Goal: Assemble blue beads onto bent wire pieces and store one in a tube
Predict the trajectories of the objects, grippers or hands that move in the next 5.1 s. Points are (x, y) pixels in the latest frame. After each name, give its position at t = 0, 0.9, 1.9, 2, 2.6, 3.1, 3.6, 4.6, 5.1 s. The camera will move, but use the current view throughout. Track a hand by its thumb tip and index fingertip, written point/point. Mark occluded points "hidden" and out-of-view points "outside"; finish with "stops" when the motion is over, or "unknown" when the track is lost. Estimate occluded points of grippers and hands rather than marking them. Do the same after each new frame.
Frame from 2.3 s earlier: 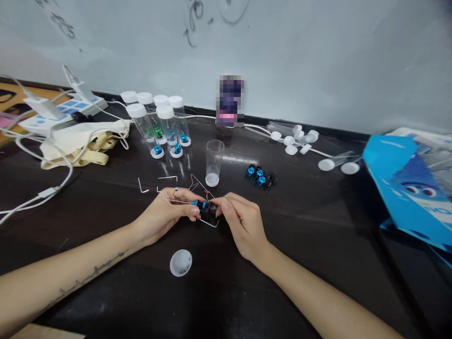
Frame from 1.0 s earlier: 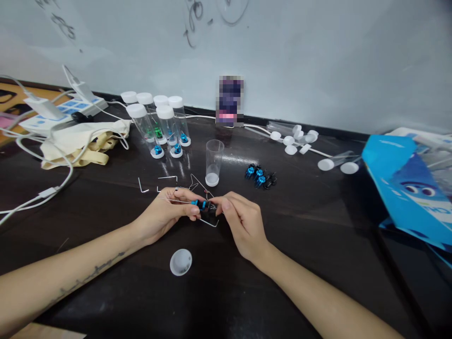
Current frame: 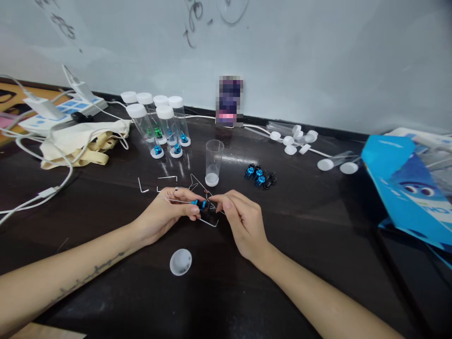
right hand: (226, 200)/(208, 205) (225, 201)/(209, 208) (225, 201)/(210, 209) (225, 200)/(210, 209) (225, 201)/(209, 210) (222, 201)/(208, 203) (208, 211)/(209, 212) stops

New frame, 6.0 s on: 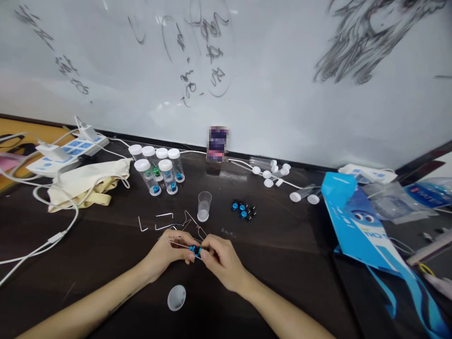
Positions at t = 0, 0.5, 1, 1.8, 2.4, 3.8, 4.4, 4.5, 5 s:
right hand: (200, 252)/(203, 258) (206, 242)/(203, 250) (212, 238)/(203, 248) stops

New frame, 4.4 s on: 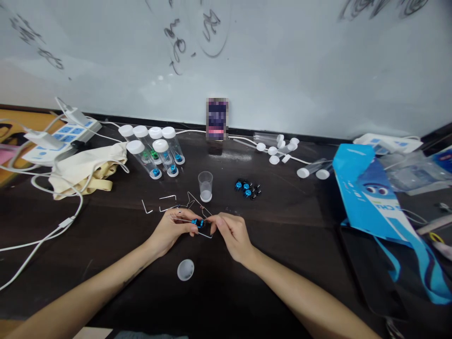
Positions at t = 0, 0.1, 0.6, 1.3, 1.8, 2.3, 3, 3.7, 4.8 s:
blue and black bead assembly with wires: (199, 223) (199, 223) (199, 223) (199, 223) (199, 223) (199, 223) (198, 222) (199, 223) (198, 232)
right hand: (218, 218)/(206, 228) (219, 218)/(206, 227) (219, 218)/(207, 229) (219, 218)/(207, 228) (218, 219)/(207, 230) (218, 218)/(207, 229) (217, 219)/(209, 233) (214, 221)/(209, 234) (206, 233)/(207, 246)

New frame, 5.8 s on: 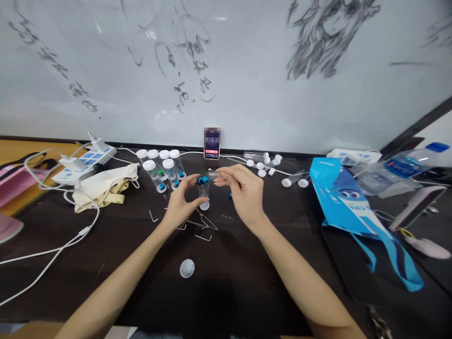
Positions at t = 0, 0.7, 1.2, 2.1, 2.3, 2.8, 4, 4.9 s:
blue and black bead assembly with wires: (203, 180) (190, 198) (187, 199) (174, 214) (178, 215) (185, 217) (198, 223) (197, 227)
clear plastic tube with white base: (203, 194) (187, 200) (184, 201) (172, 201) (175, 204) (183, 205) (201, 215) (201, 217)
white tube cap: (262, 173) (262, 173) (262, 173) (262, 173) (262, 173) (262, 173) (262, 173) (232, 187)
left hand: (207, 196)/(200, 176) (198, 201)/(198, 184) (196, 203)/(197, 186) (165, 182)/(172, 175) (170, 183)/(176, 177) (182, 189)/(183, 181) (204, 212)/(201, 194) (206, 212)/(205, 196)
right hand: (227, 172)/(215, 173) (215, 192)/(206, 192) (210, 199)/(196, 193) (206, 229)/(202, 230) (206, 248)/(199, 251) (209, 244)/(202, 245) (267, 172)/(263, 167) (233, 191)/(228, 179)

